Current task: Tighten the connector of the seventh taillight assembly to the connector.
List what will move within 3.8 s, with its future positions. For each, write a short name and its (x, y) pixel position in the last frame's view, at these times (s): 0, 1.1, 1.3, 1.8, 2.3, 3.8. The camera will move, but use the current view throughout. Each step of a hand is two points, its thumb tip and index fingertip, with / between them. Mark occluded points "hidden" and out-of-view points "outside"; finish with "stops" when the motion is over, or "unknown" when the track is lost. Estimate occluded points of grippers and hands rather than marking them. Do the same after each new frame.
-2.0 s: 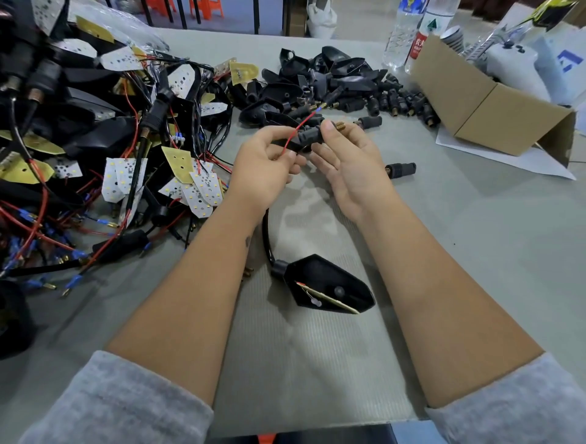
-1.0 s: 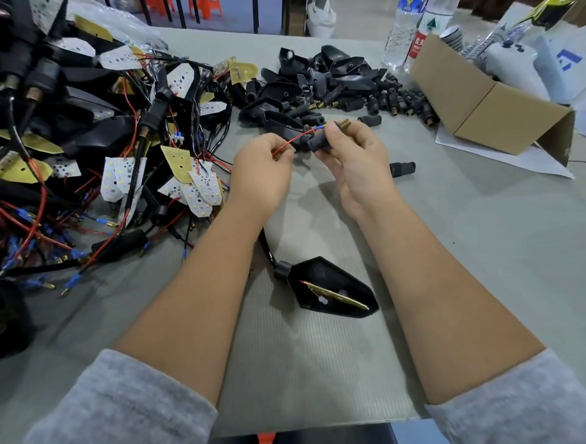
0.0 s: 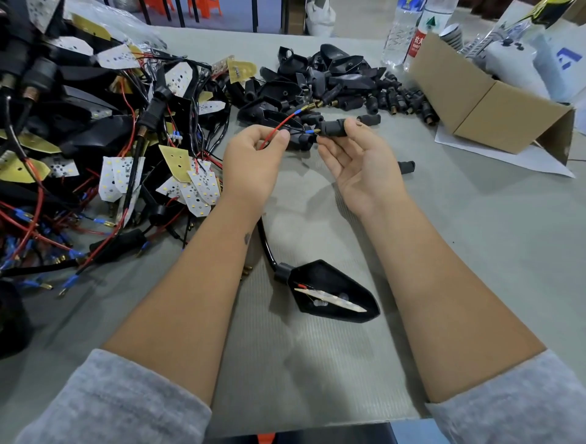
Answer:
black taillight with white LED board and cable: (332, 292) (333, 295) (333, 295) (344, 314) (345, 319) (342, 322)
black connector with brass threaded end: (333, 128) (305, 139) (302, 141) (309, 147) (316, 145) (341, 139)
left hand: (285, 129)/(288, 140) (281, 142)/(290, 142) (279, 141)/(288, 142) (290, 138)/(299, 137) (242, 112)/(262, 114) (302, 145)/(307, 146)
right hand: (342, 125)/(339, 124) (311, 133)/(310, 129) (307, 134)/(301, 132) (319, 123)/(295, 141) (337, 127)/(309, 135) (364, 128)/(341, 131)

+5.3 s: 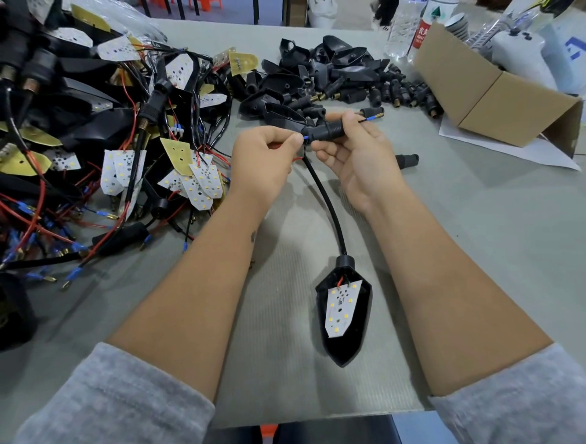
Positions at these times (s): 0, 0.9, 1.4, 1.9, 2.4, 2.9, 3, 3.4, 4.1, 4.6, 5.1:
black taillight with white LED board and cable: (343, 311) (344, 314) (343, 314) (342, 309) (343, 310) (342, 312) (342, 312) (343, 313) (365, 299) (350, 286) (279, 263)
black connector with brass threaded end: (329, 131) (336, 129) (332, 129) (324, 128) (326, 128) (324, 129) (324, 129) (331, 125) (336, 127) (354, 123) (346, 121)
left hand: (297, 135)/(305, 139) (297, 127)/(302, 126) (298, 128)/(307, 128) (297, 130)/(303, 134) (291, 132)/(297, 135) (292, 136)/(298, 134) (295, 135)/(301, 134) (312, 146)/(316, 139) (310, 143)/(316, 141) (320, 161)/(329, 147) (301, 141)/(318, 132)
right hand: (345, 114)/(327, 119) (354, 114)/(336, 123) (347, 114)/(330, 123) (321, 125)/(326, 126) (323, 118)/(329, 124) (326, 115)/(334, 120) (322, 117)/(330, 124) (333, 113)/(337, 120) (335, 112)/(335, 121) (371, 112)/(359, 102) (376, 109)/(345, 108)

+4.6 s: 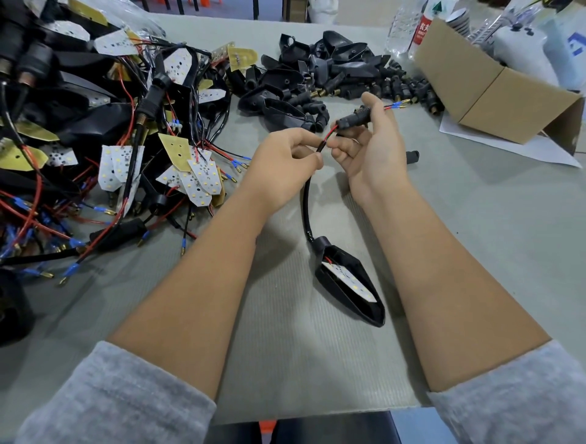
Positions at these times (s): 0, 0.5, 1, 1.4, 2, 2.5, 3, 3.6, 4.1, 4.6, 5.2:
black taillight with white LED board and cable: (350, 283) (278, 260) (280, 261) (281, 262) (282, 261) (283, 260) (285, 261) (289, 259) (290, 229) (288, 225) (291, 213)
black connector with brass threaded end: (354, 119) (346, 117) (344, 131) (338, 123) (340, 122) (338, 126) (310, 133) (300, 142) (341, 123) (328, 132) (330, 133)
left hand: (320, 157)/(329, 143) (300, 137)/(318, 128) (313, 146)/(319, 142) (307, 142)/(308, 138) (307, 142)/(307, 141) (309, 142)/(310, 141) (284, 118)/(293, 130) (281, 103)/(296, 121) (307, 138)/(317, 151) (313, 142)/(325, 160) (312, 139)/(324, 161)
right hand: (371, 107)/(359, 97) (376, 104)/(346, 104) (384, 106)/(347, 115) (366, 90)/(322, 120) (323, 121)/(326, 127) (323, 122)/(324, 130) (306, 118)/(300, 137) (293, 137)/(312, 153) (350, 107)/(340, 124) (331, 112)/(330, 131) (333, 113)/(331, 133)

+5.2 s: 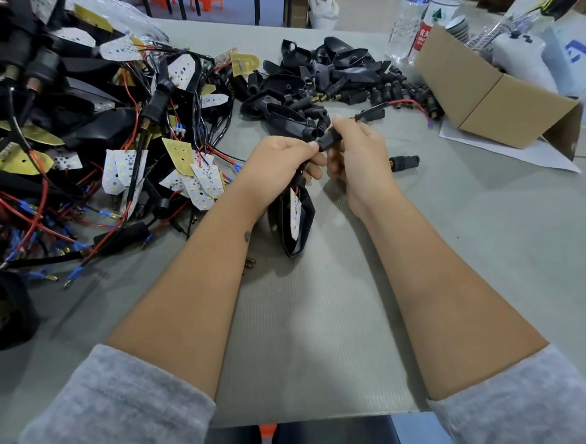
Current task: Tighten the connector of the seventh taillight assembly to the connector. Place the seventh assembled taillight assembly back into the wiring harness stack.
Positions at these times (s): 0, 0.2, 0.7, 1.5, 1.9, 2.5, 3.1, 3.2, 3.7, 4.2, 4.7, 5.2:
black taillight with white LED board and cable: (292, 217) (288, 192) (289, 172) (273, 167) (275, 164) (274, 154) (265, 143) (265, 141) (272, 150) (269, 131) (262, 120) (261, 104)
black connector with brass threaded end: (331, 138) (346, 128) (353, 130) (348, 132) (337, 134) (335, 132) (327, 128) (326, 128) (334, 128) (334, 125) (328, 122) (326, 118)
left hand: (313, 144)/(325, 165) (299, 132)/(319, 149) (297, 141)/(307, 154) (289, 129)/(299, 137) (294, 127)/(289, 156) (295, 159)/(299, 137) (277, 131)/(289, 121) (276, 128)/(290, 116) (275, 139)/(288, 124) (266, 112)/(274, 118) (251, 100)/(264, 117) (305, 120)/(316, 125)
right hand: (334, 118)/(332, 137) (355, 113)/(346, 128) (382, 116)/(357, 123) (377, 114)/(371, 126) (390, 118)/(381, 130) (369, 121)/(369, 120) (352, 120)/(354, 122) (351, 122)/(352, 124) (363, 116)/(360, 121) (369, 116)/(368, 119) (363, 118)/(358, 124) (355, 121)/(351, 127)

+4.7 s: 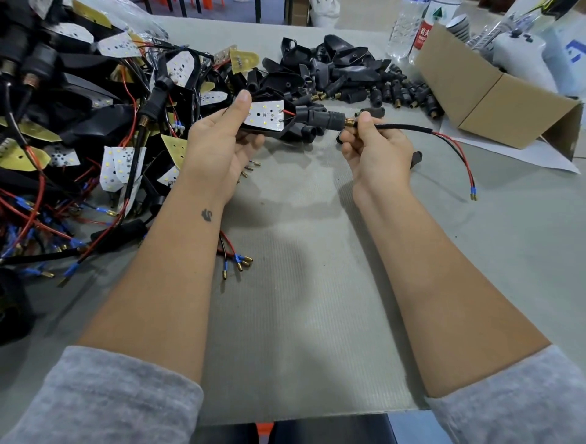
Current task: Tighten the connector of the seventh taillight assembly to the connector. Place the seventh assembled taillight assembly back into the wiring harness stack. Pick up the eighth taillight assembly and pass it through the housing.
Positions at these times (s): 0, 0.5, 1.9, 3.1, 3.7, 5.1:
black taillight with white LED board and cable: (261, 117) (259, 102) outside outside stops
black connector with brass threaded end: (327, 120) (325, 116) hidden (13, 42) stops
LED board with black cable and red lead: hidden hidden hidden (202, 171) (211, 174) (379, 107)
left hand: (249, 98)/(263, 114) (304, 118)/(315, 123) (74, 24)/(53, 58) (224, 76)/(242, 77) (203, 77)/(227, 66) (334, 126)/(342, 126)
right hand: (362, 116)/(356, 122) (354, 119)/(350, 126) (97, 149)/(41, 114) (207, 202)/(188, 178) (214, 185)/(211, 161) (359, 114)/(347, 105)

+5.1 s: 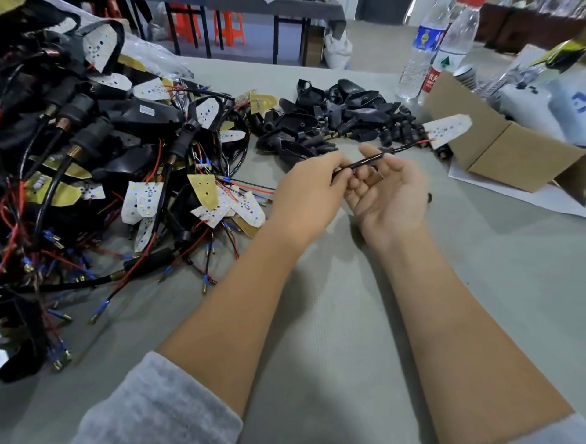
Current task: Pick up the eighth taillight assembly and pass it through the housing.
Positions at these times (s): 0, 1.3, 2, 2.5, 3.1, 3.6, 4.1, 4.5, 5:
LED board with black cable and red lead: (389, 153) (409, 161) (400, 160) (406, 164) (411, 173) (419, 165) (413, 175) (411, 179) (406, 178)
empty black taillight housing: (298, 155) (292, 161) (308, 171) (305, 178) (327, 199) (308, 170) (335, 152) (332, 141) (349, 149)
left hand: (345, 169)/(353, 169) (302, 176)/(310, 168) (316, 168)/(317, 159) (323, 187)/(314, 180) (311, 187)/(316, 168) (287, 170)/(292, 170) (309, 168)/(314, 151) (313, 163)/(308, 144) (325, 160)/(326, 150)
right hand: (370, 159)/(358, 150) (377, 154)/(368, 162) (369, 156)/(358, 162) (362, 159)/(358, 163) (342, 169)/(335, 171) (352, 156)/(342, 157) (345, 162)/(339, 159) (343, 162)/(339, 163) (337, 163)/(334, 162)

